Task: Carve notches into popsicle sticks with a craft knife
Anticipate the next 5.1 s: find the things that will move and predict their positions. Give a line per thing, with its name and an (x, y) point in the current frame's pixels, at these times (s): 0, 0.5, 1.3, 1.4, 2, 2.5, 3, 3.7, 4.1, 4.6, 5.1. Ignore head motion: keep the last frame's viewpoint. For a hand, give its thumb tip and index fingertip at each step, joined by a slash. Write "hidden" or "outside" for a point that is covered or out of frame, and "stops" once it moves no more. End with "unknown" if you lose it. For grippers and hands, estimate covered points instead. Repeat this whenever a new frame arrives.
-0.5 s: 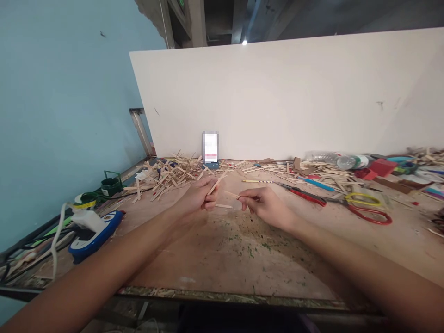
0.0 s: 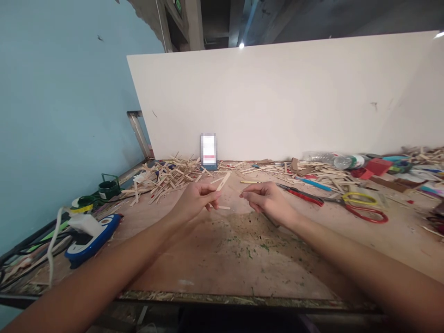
notched wooden popsicle stick: (222, 183) (226, 187) (226, 188) (226, 188) (234, 193) (225, 195) (226, 201) (242, 231) (261, 238) (261, 254) (213, 193)
wooden popsicle stick: (225, 180) hidden hidden hidden hidden (233, 196) (228, 190) (250, 185) (258, 190) (252, 214) (241, 196)
left hand: (224, 191)/(219, 199) (228, 195)/(220, 204) (222, 196)/(218, 208) (221, 197)/(217, 210) (227, 202)/(223, 214) (224, 198)/(222, 209) (226, 200)/(225, 211) (236, 224)/(234, 226) (227, 240)/(243, 234) (224, 248)/(245, 244) (211, 195)/(204, 194)
right hand: (237, 193)/(241, 200) (233, 194)/(241, 206) (229, 198)/(235, 209) (229, 199)/(237, 210) (226, 195)/(237, 209) (226, 200)/(231, 215) (226, 201)/(232, 215) (241, 181)/(262, 198) (246, 179)/(260, 195) (235, 208)/(254, 216) (237, 202)/(244, 208)

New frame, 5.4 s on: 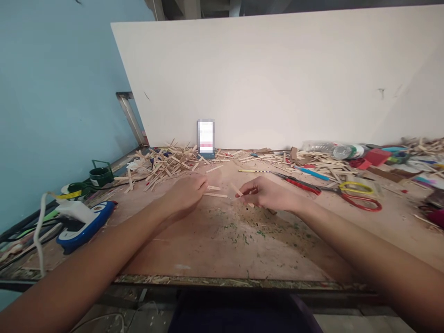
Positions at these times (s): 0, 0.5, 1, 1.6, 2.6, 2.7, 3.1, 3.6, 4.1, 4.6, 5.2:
wooden popsicle stick: (237, 191) (234, 207) (240, 199) (240, 199) (240, 199) (240, 199) (236, 216) (235, 213) (229, 213) (232, 215) (236, 222)
craft knife: (270, 210) (270, 210) (270, 210) (270, 210) (257, 196) (247, 191) (255, 185) (255, 189) (251, 196) (252, 188) (259, 182)
left hand: (211, 189)/(206, 186) (210, 187)/(205, 183) (213, 193)/(205, 195) (210, 186)/(202, 190) (211, 193)/(204, 193) (213, 195)/(205, 195) (226, 220)/(221, 222) (223, 211)/(221, 217) (209, 196)/(202, 195) (209, 194)/(206, 197) (224, 221)/(222, 223)
right hand: (233, 200)/(239, 202) (240, 215)/(242, 219) (238, 187)/(244, 191) (239, 192)/(244, 199) (241, 189)/(244, 189) (240, 181)/(242, 184) (240, 171)/(242, 195) (236, 200)/(237, 200) (232, 209)/(235, 212) (232, 194)/(230, 194) (236, 188)/(238, 192)

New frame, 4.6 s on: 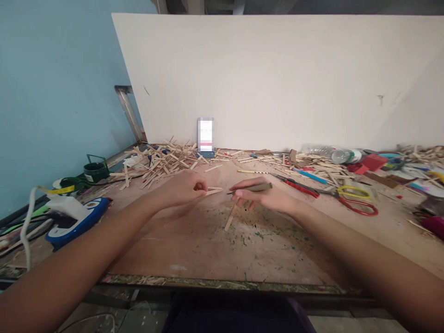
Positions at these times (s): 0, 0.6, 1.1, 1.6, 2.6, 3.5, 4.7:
craft knife: (252, 189) (259, 183) (251, 196) (248, 200) (247, 202) (249, 203) (254, 210)
left hand: (208, 194)/(204, 196) (223, 221)/(220, 223) (219, 221)/(216, 223) (218, 221)/(216, 222) (219, 222)/(215, 223) (221, 225)/(219, 227) (217, 223)/(194, 226)
right hand: (231, 194)/(230, 194) (236, 188)/(238, 192) (233, 211)/(234, 214) (228, 217)/(229, 217) (228, 219)/(229, 219) (226, 217)/(233, 219) (232, 217)/(240, 223)

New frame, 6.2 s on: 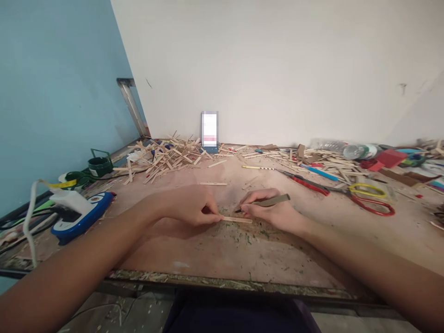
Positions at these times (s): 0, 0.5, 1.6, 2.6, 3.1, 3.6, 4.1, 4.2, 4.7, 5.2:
craft knife: (264, 203) (258, 206) (259, 208) (264, 208) (265, 207) (266, 207) (267, 200) (268, 200) (262, 212) (262, 210)
left hand: (223, 219)/(199, 223) (221, 220)/(208, 228) (220, 220)/(201, 226) (219, 220)/(202, 227) (223, 220)/(201, 228) (223, 219)/(202, 228) (221, 220)/(201, 228) (221, 221)/(202, 229) (217, 226)/(200, 236) (232, 221)/(225, 213)
right hand: (239, 208)/(242, 213) (235, 216)/(236, 218) (236, 217)/(242, 222) (240, 217)/(249, 222) (240, 215)/(249, 223) (240, 216)/(251, 222) (243, 207)/(248, 214) (243, 208)/(249, 215) (237, 217)/(241, 224) (237, 218)/(238, 222)

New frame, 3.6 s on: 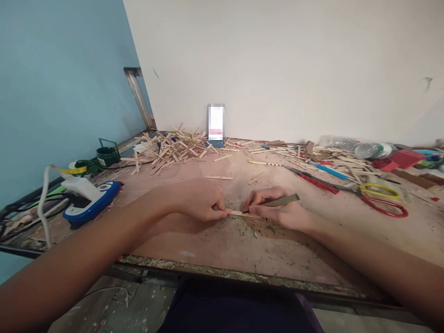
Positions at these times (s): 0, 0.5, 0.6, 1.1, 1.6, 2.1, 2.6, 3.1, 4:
wooden popsicle stick: (243, 214) (243, 214) (243, 214) (235, 212) (237, 220) stops
left hand: (229, 213)/(207, 221) (227, 214)/(206, 221) (226, 215)/(208, 222) (223, 220)/(205, 228) (237, 216)/(230, 207) (244, 238)/(236, 207) (243, 240)/(239, 204) (242, 239)/(239, 203) (244, 242)/(237, 205)
right hand: (246, 211)/(257, 217) (250, 202)/(254, 209) (250, 203)/(255, 210) (244, 211)/(247, 219) (243, 212)/(243, 217) (244, 210)/(244, 213) (243, 213)/(241, 216) (242, 214)/(240, 216) (242, 213)/(245, 218)

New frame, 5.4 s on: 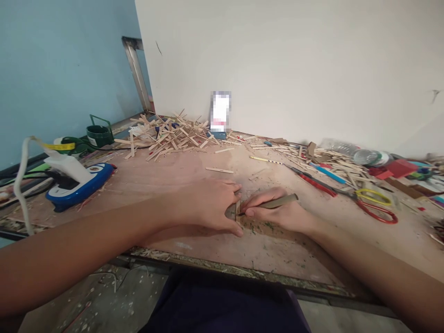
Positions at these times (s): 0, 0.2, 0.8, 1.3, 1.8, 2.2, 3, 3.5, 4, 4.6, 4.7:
right hand: (244, 213)/(242, 216) (244, 212)/(243, 216) (243, 215)/(245, 221) (246, 213)/(250, 219) (245, 210)/(246, 214) (245, 211)/(247, 215) (247, 207)/(248, 212) (245, 212)/(243, 214) (244, 213)/(249, 222) (247, 208)/(248, 214) (246, 209)/(247, 214)

